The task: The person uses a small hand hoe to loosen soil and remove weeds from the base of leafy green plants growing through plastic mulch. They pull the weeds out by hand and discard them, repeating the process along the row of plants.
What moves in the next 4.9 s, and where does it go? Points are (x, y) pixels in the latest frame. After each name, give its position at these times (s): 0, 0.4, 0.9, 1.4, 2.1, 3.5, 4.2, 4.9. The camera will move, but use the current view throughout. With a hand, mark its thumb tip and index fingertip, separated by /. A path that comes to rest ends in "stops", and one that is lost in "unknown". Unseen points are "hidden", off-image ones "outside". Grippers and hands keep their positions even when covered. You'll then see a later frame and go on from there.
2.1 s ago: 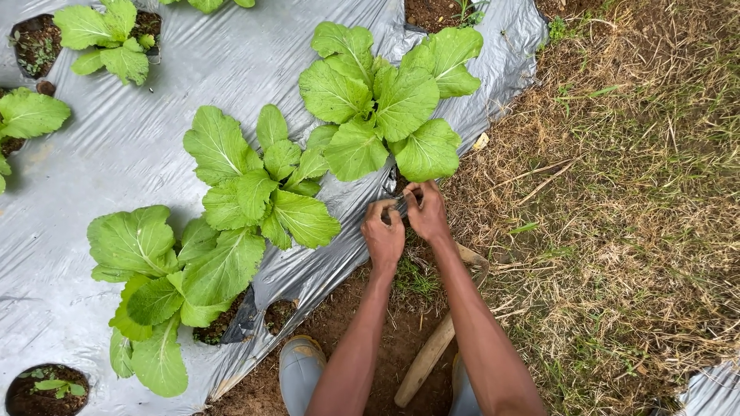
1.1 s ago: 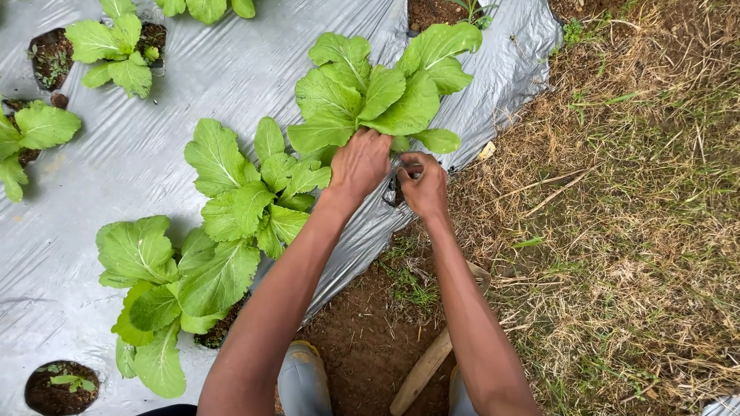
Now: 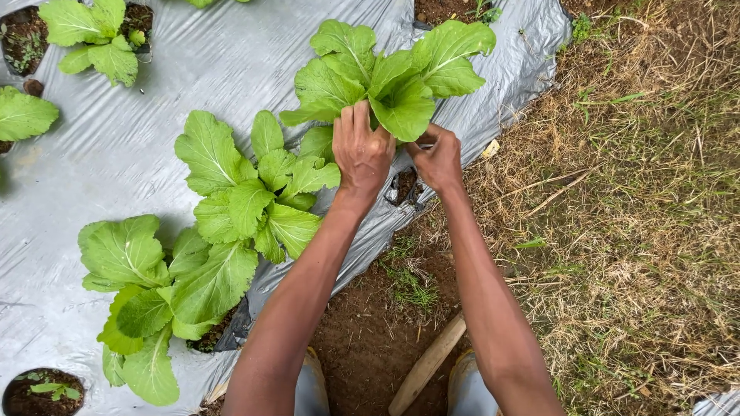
left hand: (372, 120)/(380, 132) (389, 125)/(375, 142) (386, 137)/(370, 151) (385, 137)/(368, 146) (388, 113)/(367, 104) (388, 136)/(378, 117) (321, 231)/(320, 220) (273, 250)/(270, 198)
right hand: (408, 147)/(404, 133) (396, 151)/(403, 147) (401, 150)/(398, 148) (411, 201)/(403, 193) (408, 147)/(408, 145) (394, 186)/(399, 169) (350, 219)/(340, 206) (326, 252)/(307, 234)

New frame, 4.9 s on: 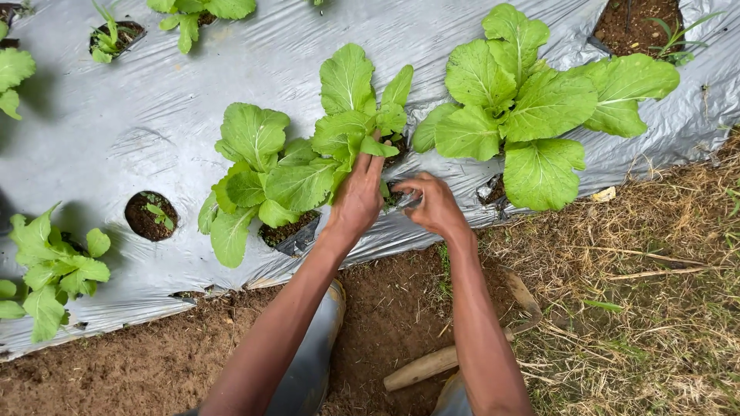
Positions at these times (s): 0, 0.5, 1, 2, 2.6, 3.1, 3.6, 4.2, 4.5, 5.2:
small green weed: (390, 198) (391, 197) (410, 186) hidden hidden hidden hidden hidden hidden hidden
left hand: (364, 186)/(385, 140) (376, 197)/(392, 168) (398, 223)/(397, 202) (397, 212)/(392, 230) (397, 182)/(395, 179) (383, 186)/(384, 149) (382, 188)/(380, 152) (388, 190)/(380, 157) (390, 190)/(381, 155) (385, 181)/(376, 153)
right hand: (405, 211)/(396, 188) (397, 203)/(394, 198) (409, 194)/(409, 190) (409, 243)/(406, 232) (399, 161)/(400, 139) (397, 146)/(396, 128) (387, 146)/(386, 125) (393, 140)/(395, 147) (389, 132)/(382, 131) (409, 180)/(404, 168)

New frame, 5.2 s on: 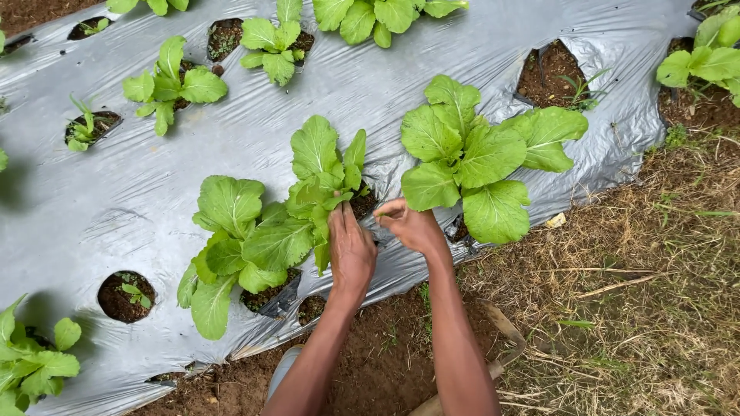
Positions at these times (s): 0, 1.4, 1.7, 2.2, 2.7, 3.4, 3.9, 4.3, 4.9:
small green weed: hidden hidden hidden hidden hidden hidden (322, 212) (335, 244) hidden
left hand: (361, 235)/(350, 210) (364, 238)/(353, 215) (355, 262)/(367, 246) (325, 260)/(340, 234) (368, 243)/(337, 214) (318, 222)/(304, 202) (325, 216)/(323, 206) (346, 250)/(337, 251) (336, 227)/(327, 210)
right hand: (383, 232)/(377, 221) (373, 230)/(372, 226) (386, 238)/(386, 226) (352, 229)/(357, 214) (352, 248)/(349, 223) (340, 232)/(337, 199) (344, 222)/(337, 201) (352, 217)/(340, 199) (350, 217)/(339, 201)

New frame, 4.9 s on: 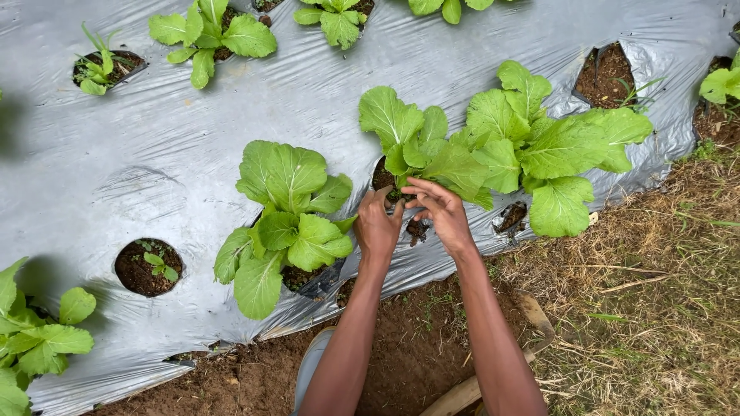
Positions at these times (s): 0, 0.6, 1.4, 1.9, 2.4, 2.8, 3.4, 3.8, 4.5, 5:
left hand: (400, 205)/(391, 186) (394, 202)/(392, 205) (409, 211)/(402, 196) (400, 203)/(399, 204) (414, 240)/(413, 228) (392, 194)/(387, 186) (417, 256)/(412, 254) (386, 183)/(380, 174) (393, 210)/(389, 212) (380, 183)/(374, 171)
right hand: (420, 196)/(409, 178) (417, 191)/(406, 180) (427, 183)/(410, 184) (430, 179)/(412, 182) (430, 177)/(413, 181) (427, 179)/(412, 181) stops

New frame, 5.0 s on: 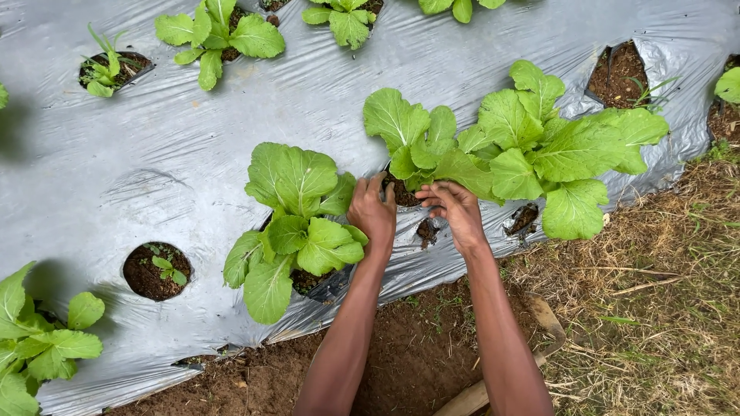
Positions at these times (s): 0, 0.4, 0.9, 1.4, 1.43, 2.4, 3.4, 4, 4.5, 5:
left hand: (390, 185)/(384, 174) (391, 181)/(389, 179) (417, 233)/(412, 231) (399, 188)/(393, 180) (398, 187)/(393, 182) (445, 300)/(442, 300) (311, 287)/(300, 284) (300, 304)/(291, 292) (295, 302)/(280, 290) (296, 299)/(281, 287)
right hand: (435, 185)/(424, 184) (434, 187)/(426, 185) (431, 187)/(424, 185) (431, 189)/(425, 188) (431, 189)/(425, 189) (426, 202)/(419, 203) (325, 292)/(318, 287) (309, 294)/(306, 282) (301, 291)/(300, 294) (302, 288)/(301, 285)

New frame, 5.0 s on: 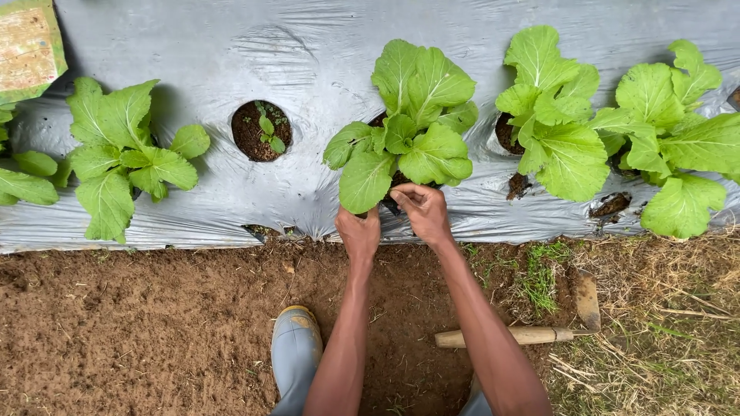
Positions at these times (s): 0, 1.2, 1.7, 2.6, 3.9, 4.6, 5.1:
small bunch of weeds with soil: hidden (366, 237) (359, 234) (356, 223) stops
left hand: (371, 208)/(360, 192) (378, 222)/(377, 232) (366, 221)/(369, 231) (364, 210)/(363, 216) (365, 208)/(362, 215) (364, 208)/(360, 213) (364, 214)/(365, 215)
right hand: (394, 193)/(393, 190) (384, 199)/(384, 185) (386, 198)/(380, 185) (393, 199)/(395, 193) (396, 192)/(392, 190) (383, 204)/(381, 202) (410, 254)/(399, 240)

